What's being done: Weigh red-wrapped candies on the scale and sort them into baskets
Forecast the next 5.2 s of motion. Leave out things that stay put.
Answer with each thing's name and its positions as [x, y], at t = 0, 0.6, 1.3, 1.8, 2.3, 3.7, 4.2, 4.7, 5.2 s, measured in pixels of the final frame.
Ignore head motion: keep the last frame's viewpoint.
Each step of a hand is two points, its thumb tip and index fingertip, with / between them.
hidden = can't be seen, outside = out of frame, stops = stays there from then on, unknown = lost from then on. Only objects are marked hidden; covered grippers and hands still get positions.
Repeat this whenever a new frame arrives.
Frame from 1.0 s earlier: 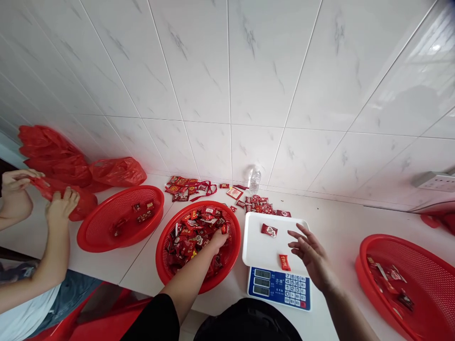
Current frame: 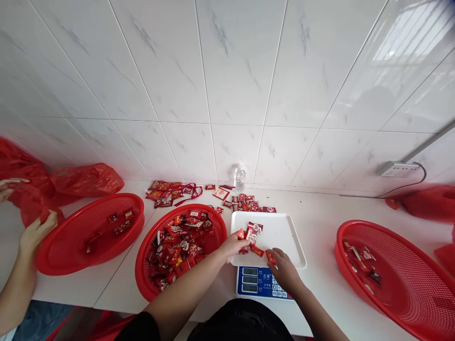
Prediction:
small orange-red candy: [270, 257] [267, 244] [263, 238] [263, 238] [263, 238] hidden hidden hidden hidden
handful of red candies: [248, 242] [248, 245] [247, 246] [250, 247] [250, 247] [250, 241] [251, 234] [297, 249] [372, 274]
left hand: [252, 241]/[251, 237] [246, 252]/[244, 232] [247, 259]/[247, 236] [214, 238]/[214, 229] unknown
right hand: [270, 262]/[266, 251] [270, 246]/[265, 237] [254, 256]/[246, 246] [347, 215]/[379, 203] [269, 257]/[270, 240] [249, 253]/[252, 234] [251, 240]/[248, 235] unknown

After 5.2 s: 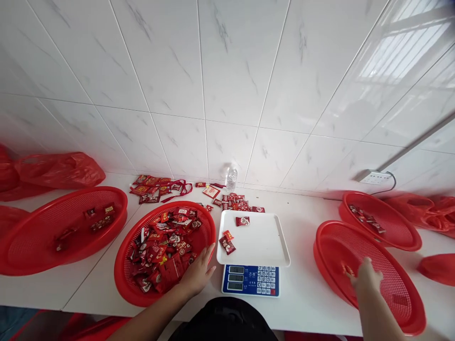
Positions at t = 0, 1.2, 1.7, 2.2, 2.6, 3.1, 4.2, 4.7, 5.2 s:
dark red candy packet: [242, 222] [238, 240] [276, 247] [315, 254] [348, 259] stops
handful of red candies: [348, 272] [359, 288] stops
red and white candy packet: hidden hidden hidden hidden hidden [229, 235] [248, 226] stops
small red candy packet: hidden hidden hidden hidden hidden [224, 246] [240, 245] stops
left hand: [211, 267]/[213, 245] [209, 273]/[212, 248] [201, 247]/[195, 228] [186, 236]/[191, 222] [200, 249]/[202, 246] [223, 243]/[224, 239] [202, 237]/[199, 224] [191, 234]/[191, 234] [190, 231]/[192, 232]
right hand: [353, 244]/[351, 236] [239, 241]/[238, 239] unknown

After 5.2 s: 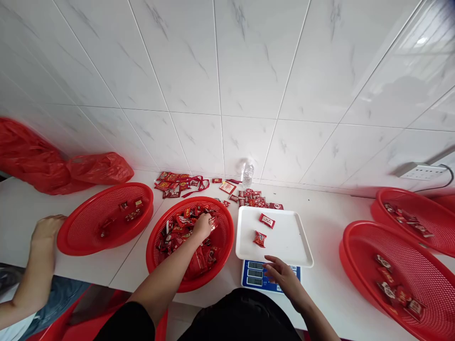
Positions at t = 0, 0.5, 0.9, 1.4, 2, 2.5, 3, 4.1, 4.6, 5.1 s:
small red candy packet: [259, 239] [259, 239] [259, 239] [271, 255] [272, 239] [267, 239] stops
bunch of red candy packets: [213, 223] [253, 232] [258, 237] [258, 241] [258, 242] [253, 241] stops
red candy with white print: hidden hidden hidden hidden hidden hidden hidden [227, 219] [262, 246] [266, 252]
left hand: [210, 223]/[211, 224] [250, 222]/[250, 219] [251, 243]/[258, 232] [250, 242]/[252, 225] [251, 245]/[255, 228] [214, 246]/[215, 233] [215, 242]/[218, 225] [228, 222]/[226, 221] [254, 246]/[262, 234] [246, 247]/[252, 233]
right hand: [267, 264]/[264, 257] [271, 251]/[268, 242] [270, 232]/[270, 221] [265, 246]/[263, 229] [270, 239]/[268, 230] [276, 257]/[274, 249] [274, 258]/[271, 251] [272, 259]/[268, 252] [268, 257]/[266, 241] [267, 254]/[266, 245]

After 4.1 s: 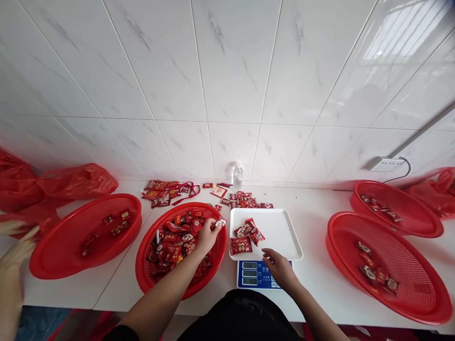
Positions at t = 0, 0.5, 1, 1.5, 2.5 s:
red candy with white print: [220, 224] [255, 246] [259, 252] [257, 247] [258, 247]
left hand: [220, 226]/[219, 225] [247, 247]/[254, 235] [240, 249]/[244, 235] [245, 247]/[247, 230] [245, 248]/[245, 228]
right hand: [265, 258]/[261, 251] [261, 256]/[258, 241] [260, 254]/[258, 246] [262, 242]/[263, 236] [260, 242]/[260, 231]

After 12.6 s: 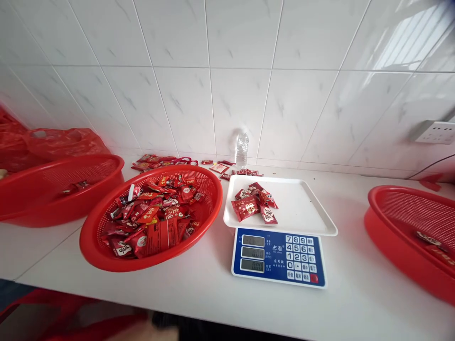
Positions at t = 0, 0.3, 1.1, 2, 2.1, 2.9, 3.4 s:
bunch of red candy packets: [245, 204] [245, 204] [253, 194] [174, 151] [107, 149] hidden hidden
red candy with white print: [268, 214] [268, 214] [268, 214] [268, 214] [254, 206] [256, 197] [274, 199]

